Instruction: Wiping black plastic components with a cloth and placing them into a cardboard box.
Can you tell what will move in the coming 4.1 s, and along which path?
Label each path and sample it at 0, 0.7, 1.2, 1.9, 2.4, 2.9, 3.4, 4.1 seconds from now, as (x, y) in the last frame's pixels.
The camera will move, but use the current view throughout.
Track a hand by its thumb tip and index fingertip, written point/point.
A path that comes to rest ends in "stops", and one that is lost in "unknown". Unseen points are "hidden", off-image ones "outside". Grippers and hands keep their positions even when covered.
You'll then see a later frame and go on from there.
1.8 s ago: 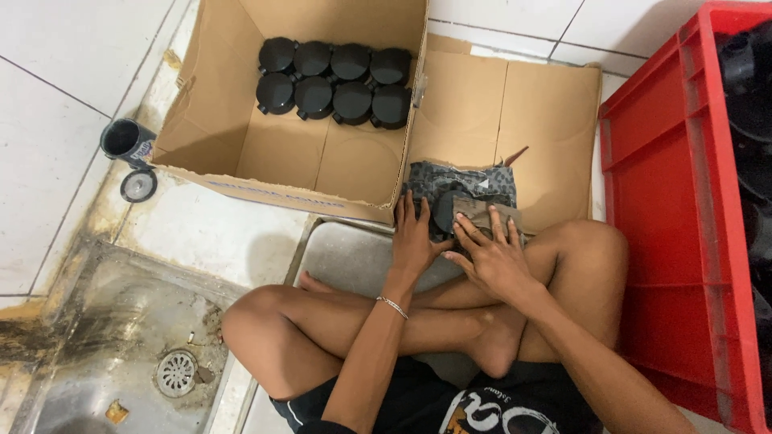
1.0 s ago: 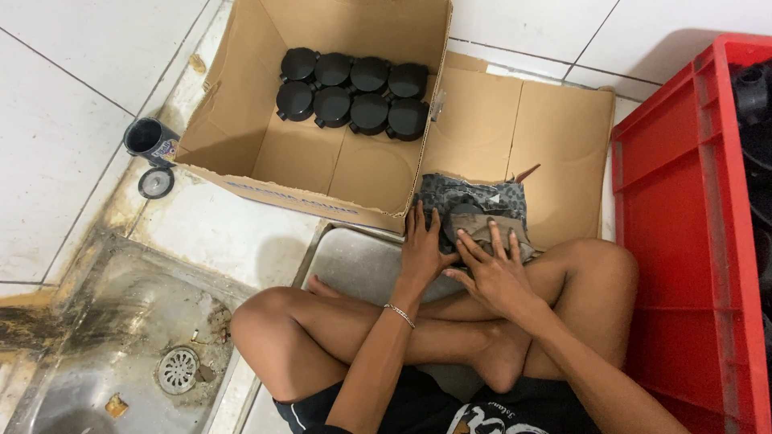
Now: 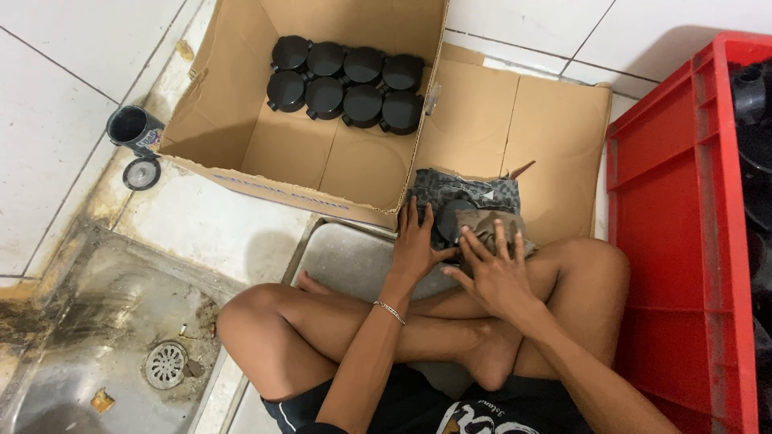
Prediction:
grey-brown wiping cloth: (491, 233) (478, 220) (497, 231) (484, 232) (494, 225) (485, 231) (498, 227) (504, 233)
right hand: (444, 271)/(461, 241) (427, 245)/(436, 223) (453, 254)/(469, 229) (441, 274)/(455, 243) (447, 227)/(461, 207) (440, 272)/(455, 241) (448, 234)/(466, 210) (450, 265)/(472, 235)

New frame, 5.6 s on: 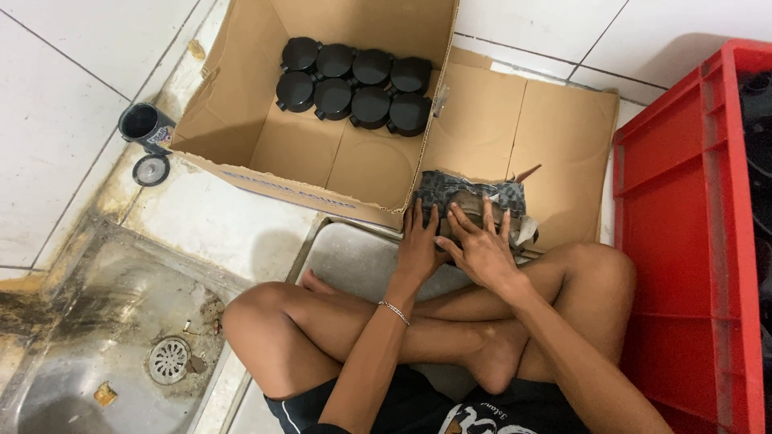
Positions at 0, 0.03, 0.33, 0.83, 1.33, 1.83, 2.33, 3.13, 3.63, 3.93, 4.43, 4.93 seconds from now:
grey-brown wiping cloth: (487, 219) (486, 221) (484, 230) (506, 233) (491, 221) (487, 230) (505, 229) (494, 234) (505, 228) (487, 218) (505, 235) (490, 222)
right hand: (436, 240)/(449, 213) (435, 242)/(447, 215) (436, 268)/(446, 238) (451, 264)/(474, 235) (440, 236)/(457, 210) (436, 271)/(449, 241) (455, 251)/(477, 225) (444, 276)/(462, 248) (453, 235)/(476, 214) (433, 234)/(451, 210) (448, 266)/(470, 238) (436, 230)/(456, 208)

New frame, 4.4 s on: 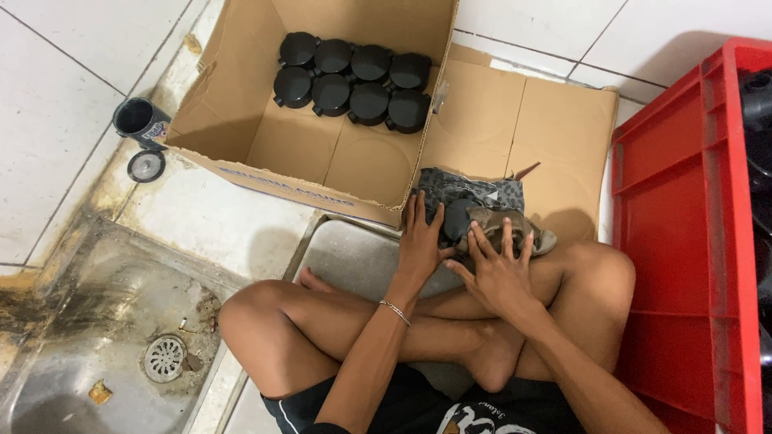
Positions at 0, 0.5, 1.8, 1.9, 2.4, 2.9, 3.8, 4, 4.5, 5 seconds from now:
grey-brown wiping cloth: (504, 233) (489, 219) (488, 218) (485, 219) (504, 231) (497, 222) (503, 228) (501, 223) (494, 228) (501, 222)
right hand: (446, 264)/(469, 235) (435, 228)/(455, 206) (434, 230)/(451, 207) (433, 236)/(447, 212) (447, 266)/(469, 240) (437, 224)/(459, 202) (453, 242)/(475, 218) (446, 227)/(467, 203) (437, 272)/(457, 242) (447, 228)/(470, 206)

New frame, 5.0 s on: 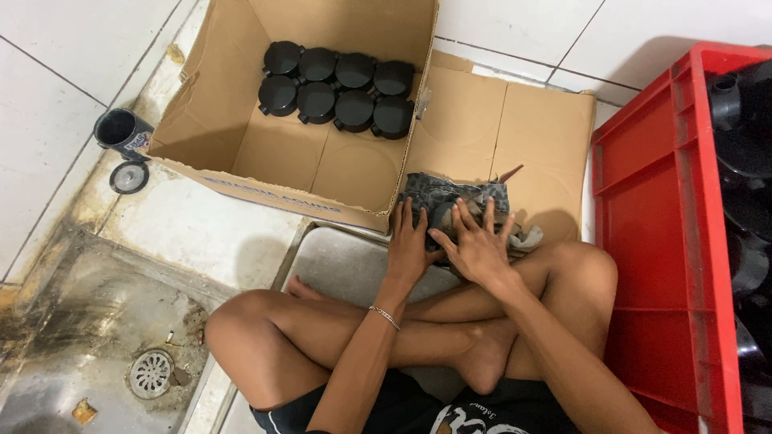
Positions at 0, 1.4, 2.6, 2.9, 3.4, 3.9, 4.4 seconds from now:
left hand: (444, 248)/(423, 210) (436, 248)/(422, 212) (434, 247)/(422, 212) (437, 249)/(424, 209) (436, 250)/(431, 210) (426, 248)/(430, 211) (434, 248)/(430, 210)
right hand: (434, 232)/(456, 209) (419, 236)/(437, 213) (421, 238)/(435, 216) (430, 272)/(446, 243) (432, 244)/(447, 218) (421, 265)/(431, 237) (433, 246)/(458, 218)

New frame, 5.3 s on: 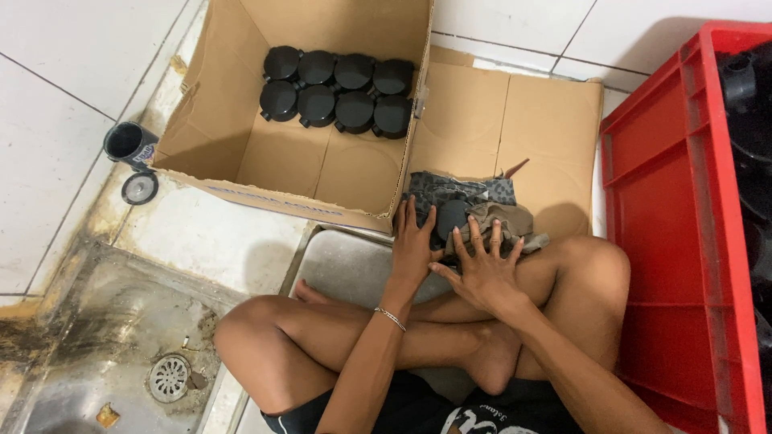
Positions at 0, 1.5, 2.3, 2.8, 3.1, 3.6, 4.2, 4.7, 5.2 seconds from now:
grey-brown wiping cloth: (499, 227) (497, 231) (480, 243) (479, 240) (478, 250) (480, 256) (482, 246) stops
left hand: (439, 250)/(433, 208) (440, 250)/(434, 207) (452, 248)/(434, 206) (447, 249)/(434, 210) (450, 248)/(432, 208) (462, 248)/(430, 210) (456, 234)/(437, 208) (461, 236)/(433, 207) (457, 243)/(441, 211)
right hand: (431, 265)/(456, 233) (444, 259)/(451, 228) (472, 203)/(474, 197) (468, 205)/(471, 201) (481, 220)/(478, 224) (479, 235)/(474, 234) (461, 249)/(474, 225) (487, 230)/(486, 213) (474, 225)/(476, 213)

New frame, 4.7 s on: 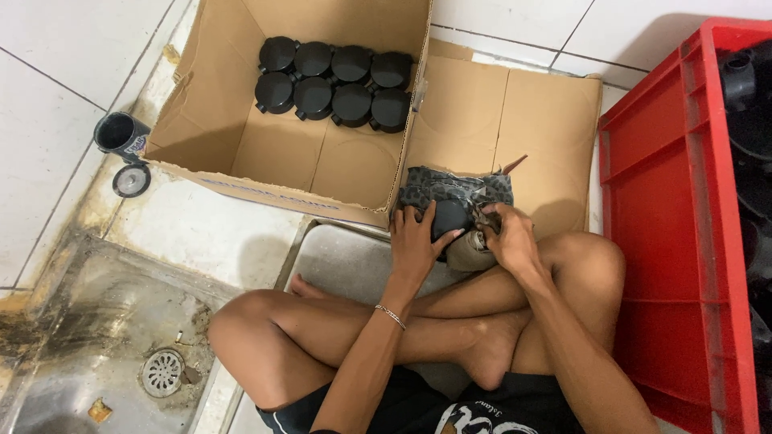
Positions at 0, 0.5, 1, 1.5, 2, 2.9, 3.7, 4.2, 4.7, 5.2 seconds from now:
grey-brown wiping cloth: (475, 242) (476, 241) (480, 231) (482, 224) (476, 216) (478, 224) (476, 236) (475, 219) (478, 237) (479, 232)
right hand: (485, 227)/(485, 210) (473, 221)/(475, 210) (454, 262)/(465, 210) (480, 218)/(495, 192) (472, 221)/(478, 209) (473, 214)/(480, 194) (469, 223)/(468, 208) (460, 225)/(473, 205) (473, 233)/(468, 220) (473, 224)/(468, 210)

